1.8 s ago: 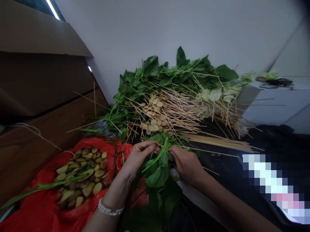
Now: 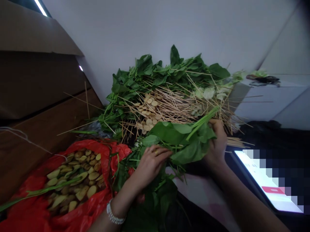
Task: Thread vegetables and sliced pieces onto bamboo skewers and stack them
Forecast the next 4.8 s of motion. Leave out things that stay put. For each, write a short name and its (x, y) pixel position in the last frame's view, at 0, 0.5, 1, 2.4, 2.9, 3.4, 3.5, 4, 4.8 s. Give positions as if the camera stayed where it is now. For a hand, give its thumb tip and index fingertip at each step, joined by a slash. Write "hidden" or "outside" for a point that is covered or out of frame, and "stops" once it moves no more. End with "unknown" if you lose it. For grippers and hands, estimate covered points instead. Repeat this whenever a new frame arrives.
bamboo skewer of leafy greens: (190, 139) (181, 143) (171, 154) (153, 160) stops
left hand: (165, 160)/(174, 153) (163, 163)/(172, 160) (139, 139)/(137, 135) (147, 144)/(149, 139) (150, 146)/(150, 142) (155, 150)/(154, 146) (155, 149)/(154, 145) (154, 148)/(153, 144) (150, 145)/(150, 142)
right hand: (207, 126)/(203, 127) (199, 129)/(194, 130) (186, 138)/(181, 136) (169, 153)/(164, 152) (168, 152)/(163, 151) (167, 154)/(162, 154) (167, 153)/(162, 155) (167, 153)/(163, 155) (169, 152)/(163, 152)

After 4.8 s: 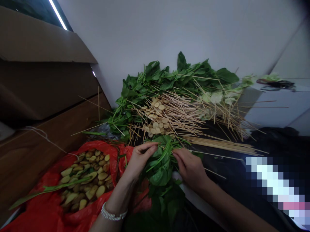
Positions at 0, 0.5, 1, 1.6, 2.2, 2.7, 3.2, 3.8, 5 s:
bamboo skewer of leafy greens: (161, 164) (161, 164) (161, 165) (161, 165) (160, 163) (142, 151) (141, 119) (176, 50) (177, 58)
left hand: (158, 147)/(158, 145) (158, 147)/(158, 145) (159, 149)/(159, 147) (160, 151)/(160, 152) (167, 161)/(166, 159) (147, 144)/(145, 141) (121, 134)/(138, 132) (151, 145)/(155, 143) (145, 131)/(151, 130)
right hand: (176, 155)/(171, 155) (175, 155)/(170, 155) (175, 156)/(170, 154) (175, 158)/(170, 159) (175, 156)/(170, 156) (190, 152)/(187, 162) (208, 168)/(205, 176) (182, 80)/(184, 82) (199, 172)/(197, 174)

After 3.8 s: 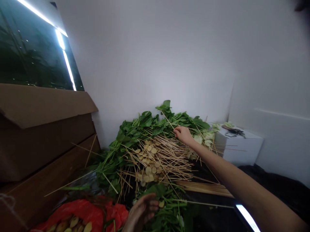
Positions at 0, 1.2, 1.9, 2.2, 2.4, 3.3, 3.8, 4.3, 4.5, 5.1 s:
bamboo skewer: hidden hidden hidden hidden hidden (210, 192) (187, 198) (167, 224) (200, 172) (202, 191)
left hand: (149, 203)/(152, 198) (145, 187)/(150, 184) (134, 209)/(139, 205) (139, 196)/(143, 194) (114, 173)/(125, 177) (94, 151)/(105, 146) (81, 156)/(86, 154) (64, 166)/(71, 165) (124, 187)/(127, 189) (147, 229)/(152, 225)
right hand: (172, 131)/(173, 131) outside outside (196, 206)/(192, 202) (201, 193)/(201, 189) (196, 203)/(195, 204) (185, 202)/(182, 205) (170, 229)/outside (199, 178)/(198, 181) (215, 215)/(207, 194)

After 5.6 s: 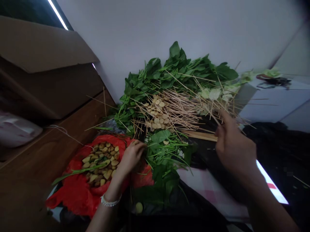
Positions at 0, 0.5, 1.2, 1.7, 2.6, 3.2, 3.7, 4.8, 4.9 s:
bamboo skewer: (219, 108) (167, 153) (167, 158) (169, 159) (173, 164) (174, 165) (174, 167) (205, 150) (203, 151)
green vegetable stem: hidden (154, 159) (148, 151) (155, 160) (160, 161) (160, 162) (162, 164) (197, 154) (197, 154)
left hand: (144, 148)/(148, 147) (160, 153)/(159, 152) (152, 152)/(147, 145) (166, 163)/(172, 160) (160, 158)/(158, 154) (161, 159)/(159, 155) (164, 162)/(161, 158) (182, 160)/(186, 161) (183, 159)/(185, 160)
right hand: (219, 129)/(221, 112) (170, 159)/(167, 162) (171, 163)/(171, 171) (173, 162)/(170, 166) (187, 175)/(174, 164) (187, 176)/(174, 165) (189, 179)/(175, 166) (215, 161)/(207, 153) (214, 161)/(206, 153)

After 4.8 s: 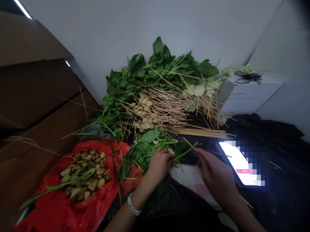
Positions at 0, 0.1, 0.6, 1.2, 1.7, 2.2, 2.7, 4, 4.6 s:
bamboo skewer: (193, 148) (191, 149) (190, 149) (171, 161) (171, 160) (170, 163) (169, 165) (179, 155) (169, 158)
green vegetable stem: (186, 152) (185, 152) (184, 153) (164, 171) (163, 171) (163, 172) (161, 176) (169, 165) (160, 167)
green vegetable stem: hidden (170, 154) (153, 142) (154, 156) (154, 158) (155, 160) (156, 164) (166, 161) (158, 165)
green leaf with stalk: (150, 137) (150, 137) (150, 137) (150, 137) (150, 137) (150, 137) (150, 137) (150, 146) (157, 157)
left hand: (173, 159)/(176, 159) (173, 158)/(175, 158) (159, 139)/(161, 138) (157, 151)/(158, 148) (158, 154)/(160, 150) (159, 155)/(158, 152) (160, 160)/(159, 158) (148, 136)/(147, 130) (156, 152)/(155, 146)
right hand: (202, 157)/(195, 150) (201, 158)/(193, 150) (199, 160)/(191, 151) (185, 171)/(174, 163) (183, 170)/(172, 162) (183, 172)/(171, 163) (184, 176)/(169, 167) (189, 166)/(179, 157) (178, 166)/(168, 158)

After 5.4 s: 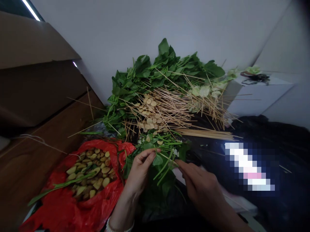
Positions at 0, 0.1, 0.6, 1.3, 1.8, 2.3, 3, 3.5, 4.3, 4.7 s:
bamboo skewer: (172, 162) (172, 162) (173, 163) (173, 166) (172, 167) (172, 168) (194, 151) (200, 152) (175, 159) (174, 160)
green vegetable stem: (165, 174) (164, 176) (165, 178) (165, 179) (164, 183) (164, 180) (188, 159) (195, 159) (168, 171) (167, 171)
green vegetable stem: (162, 170) (162, 172) (162, 173) (163, 174) (162, 177) (162, 175) (186, 156) (192, 157) (166, 170) (166, 170)
green leaf with stalk: (158, 160) (159, 161) (159, 162) (160, 166) (159, 168) (160, 168) (180, 152) (186, 152) (162, 165) (162, 165)
left hand: (156, 153)/(158, 151) (158, 154)/(159, 153) (158, 156)/(159, 154) (161, 159)/(165, 157) (160, 160)/(160, 160) (165, 162)/(164, 165) (164, 141)/(167, 139) (163, 135)/(165, 135) (163, 153)/(162, 148) (164, 154)/(161, 150)
right hand: (186, 171)/(175, 165) (185, 171)/(174, 164) (185, 172)/(175, 163) (187, 177)/(174, 166) (185, 177)/(173, 167) (184, 176)/(172, 168) (206, 162)/(198, 153) (211, 164)/(203, 155) (188, 169)/(177, 161) (187, 170)/(176, 162)

